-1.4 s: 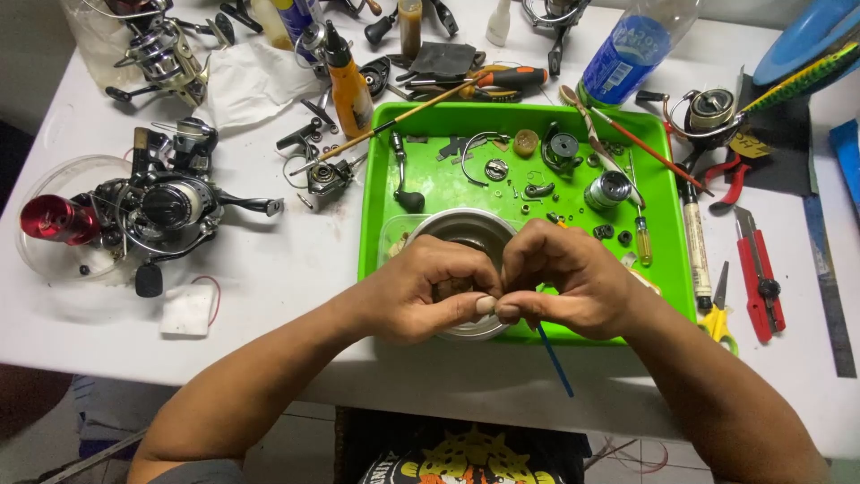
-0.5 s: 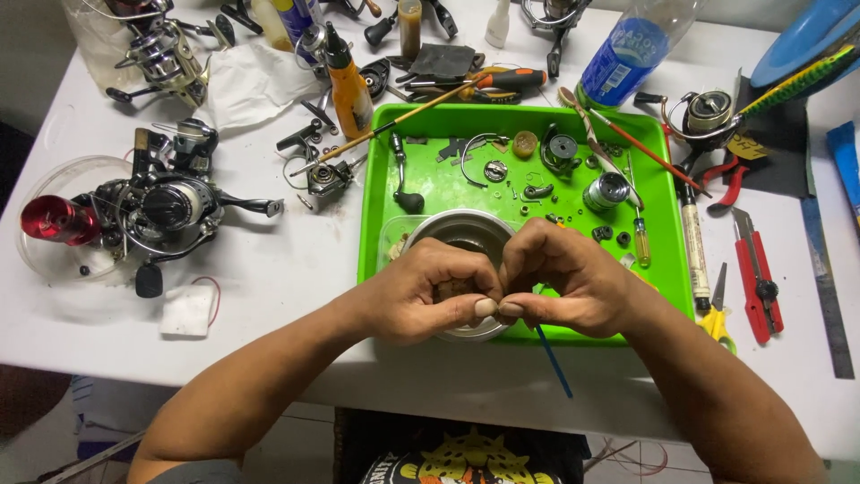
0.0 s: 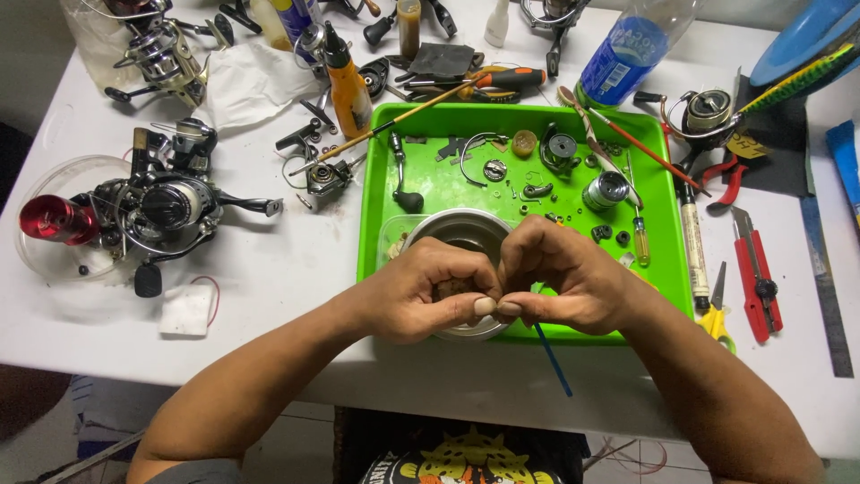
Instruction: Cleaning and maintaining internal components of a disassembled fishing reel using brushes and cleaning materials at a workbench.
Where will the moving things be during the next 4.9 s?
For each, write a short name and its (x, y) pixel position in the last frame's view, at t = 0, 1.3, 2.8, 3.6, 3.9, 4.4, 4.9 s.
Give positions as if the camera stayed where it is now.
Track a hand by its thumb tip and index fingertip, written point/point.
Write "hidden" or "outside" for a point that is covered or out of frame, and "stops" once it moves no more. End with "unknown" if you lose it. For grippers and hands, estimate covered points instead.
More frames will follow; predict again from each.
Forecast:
tiny metal reel part: (496, 307) (494, 308) (494, 314) (472, 293) (477, 272) hidden hidden
left hand: (495, 298)/(497, 309) (495, 302)/(491, 312) (492, 308)/(487, 317) (472, 293)/(480, 299) (469, 276)/(469, 274) (461, 259)/(441, 257) (456, 256)/(453, 254)
right hand: (507, 308)/(500, 275) (504, 309)/(496, 270) (499, 316)/(493, 275) (546, 249)/(534, 236) (586, 252)/(589, 241) (548, 327)/(533, 314) (551, 345)/(535, 333)

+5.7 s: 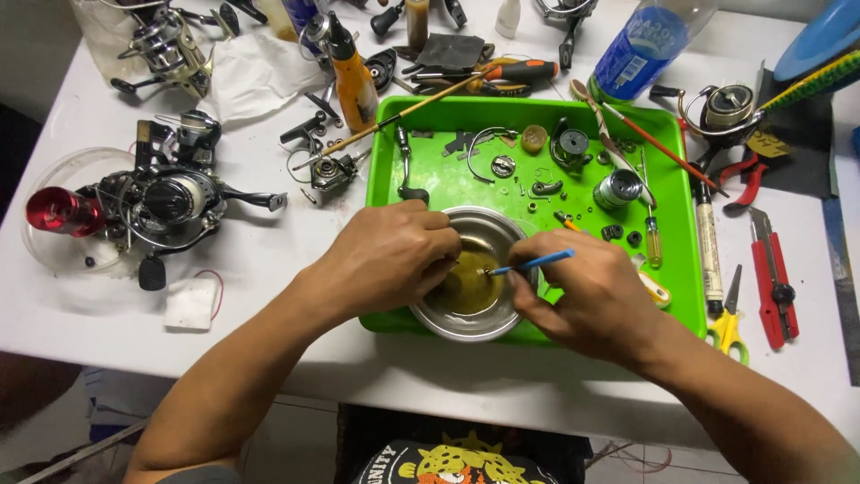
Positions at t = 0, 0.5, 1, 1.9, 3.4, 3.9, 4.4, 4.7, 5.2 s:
blue-handled paintbrush: (532, 263) (563, 281) (574, 291) (577, 302) (607, 328) (620, 323) (596, 295) (524, 294) (546, 308)
left hand: (442, 267)/(439, 257) (449, 259)/(443, 254) (450, 262)/(449, 259) (454, 263)/(460, 260) (452, 269)/(461, 263) (454, 274)/(463, 266) (451, 260)/(456, 255) (447, 254)/(452, 248) (456, 251)/(459, 246)
right hand: (510, 273)/(507, 260) (523, 274)/(519, 269) (527, 282)/(523, 281) (530, 288)/(520, 291) (563, 308)/(553, 298) (573, 307)/(561, 294) (559, 271)/(546, 269) (574, 306)/(522, 285) (589, 326)/(542, 306)

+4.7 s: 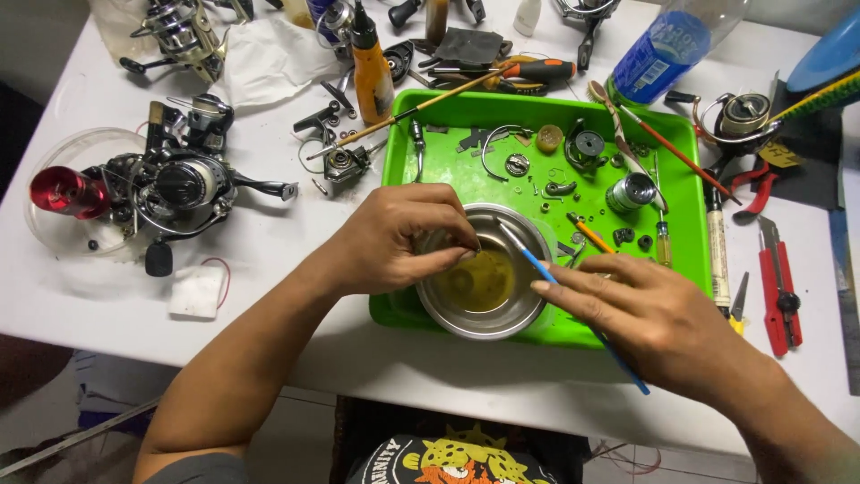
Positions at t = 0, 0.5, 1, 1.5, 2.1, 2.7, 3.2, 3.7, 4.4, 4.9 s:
blue-handled paintbrush: (564, 296) (576, 310) (585, 352) (593, 361) (527, 352) stops
tiny metal reel part: (477, 251) (488, 247) (488, 246) (487, 243) (489, 244) (518, 233) hidden hidden hidden hidden
crumpled stained tissue wad: hidden hidden hidden hidden hidden hidden (494, 209) (538, 201) (533, 204) (507, 205)
left hand: (469, 252)/(474, 247) (479, 249)/(481, 244) (480, 246)/(482, 242) (480, 243)/(481, 241) (480, 241)/(486, 241) (511, 236)/(518, 233) (517, 175)/(524, 177) (522, 218)/(516, 210) (524, 222)/(522, 187) (496, 208)/(508, 187)
right hand: (595, 309)/(542, 286) (605, 330)/(558, 308) (587, 337)/(558, 307) (569, 330)/(561, 307) (565, 253)/(551, 239) (524, 240)/(523, 222) (499, 220)/(512, 216) (541, 229)/(541, 218) (537, 215)/(533, 219) (626, 297)/(654, 367)

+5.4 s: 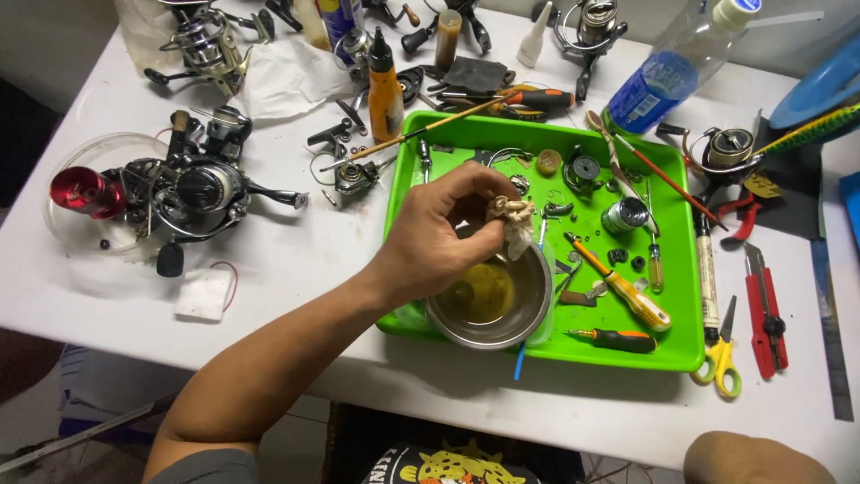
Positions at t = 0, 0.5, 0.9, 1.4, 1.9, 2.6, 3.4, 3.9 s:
crumpled stained tissue wad: (513, 222) (513, 222) (514, 227) (520, 217) (522, 228) (515, 215) (538, 194) (513, 208)
left hand: (501, 222)/(514, 203) (501, 224)/(513, 204) (506, 229)/(503, 188) (523, 237)/(515, 198) (516, 229)/(509, 222) (516, 221)/(506, 177) (516, 224)/(510, 181) (506, 203)/(507, 191)

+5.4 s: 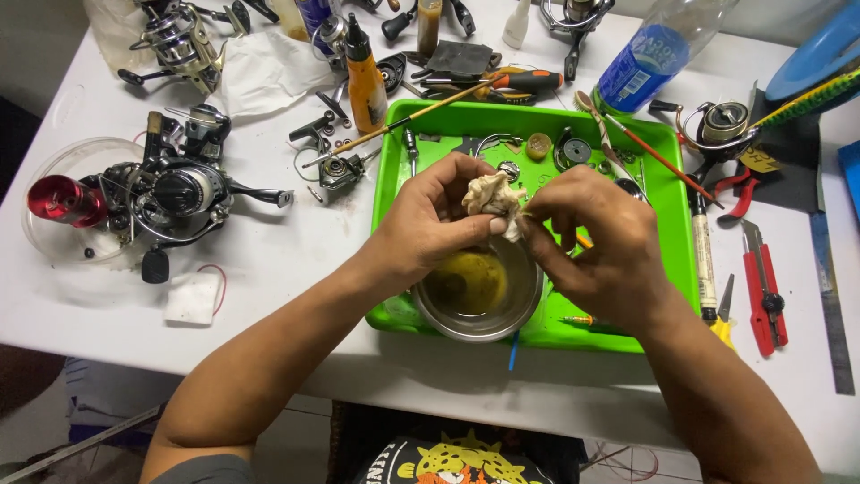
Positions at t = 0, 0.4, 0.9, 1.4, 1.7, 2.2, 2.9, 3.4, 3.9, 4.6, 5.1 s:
tiny metal reel part: hidden hidden (532, 213) (522, 232) (518, 238) (525, 236) (520, 225) (514, 221) (511, 223) (517, 230) (523, 235)
crumpled stained tissue wad: (493, 202) (495, 204) (463, 215) (462, 234) (467, 237) (460, 242) (465, 247) (466, 249) (466, 248) (471, 251) (462, 264)
left hand: (504, 227)/(499, 180) (502, 230)/(504, 181) (462, 229)/(471, 198) (475, 243)/(479, 230) (507, 251)/(520, 225) (520, 240)/(524, 224) (513, 230)/(520, 220) (508, 225)/(515, 217) (509, 226)/(512, 218) (510, 230)/(505, 226) (515, 235)/(524, 228)
right hand: (521, 219)/(528, 203) (518, 223)/(515, 212) (544, 208)/(536, 203) (531, 226)/(526, 221) (528, 233)/(528, 227) (526, 230)/(533, 224) (522, 219)/(526, 220) (518, 217)/(519, 219) (516, 223)/(519, 224) (513, 228)/(516, 228) (532, 236)/(522, 242)

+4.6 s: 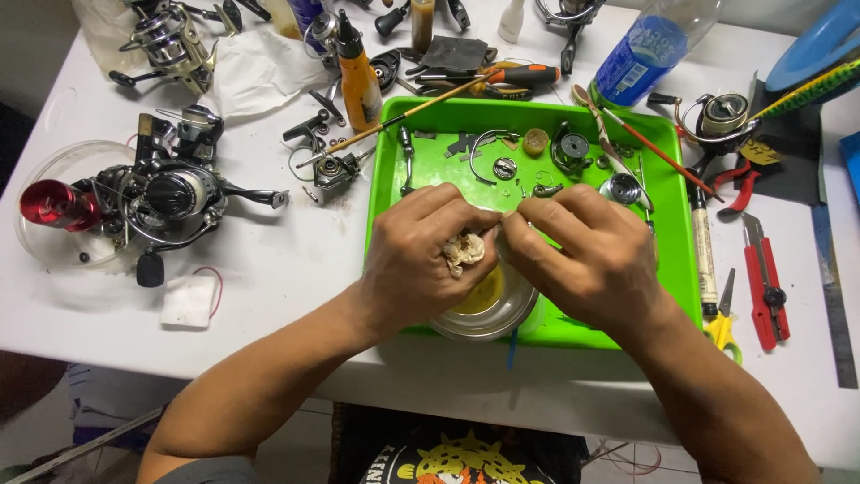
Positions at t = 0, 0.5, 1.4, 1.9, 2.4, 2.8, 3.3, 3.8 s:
crumpled stained tissue wad: (464, 250) (453, 263) (440, 227) (432, 229) (434, 234) (441, 221) (445, 224) (439, 215)
red utility knife: (766, 284) (766, 284) (766, 284) (766, 284) (766, 284) (766, 284) (765, 285) (848, 262)
left hand: (502, 228)/(498, 224) (506, 234)/(515, 226) (501, 217)/(509, 209) (495, 234)/(503, 221) (496, 240)/(503, 228) (493, 230)/(503, 224) stops
right hand: (505, 226)/(508, 226) (524, 234)/(514, 241) (582, 274)/(561, 250) unknown

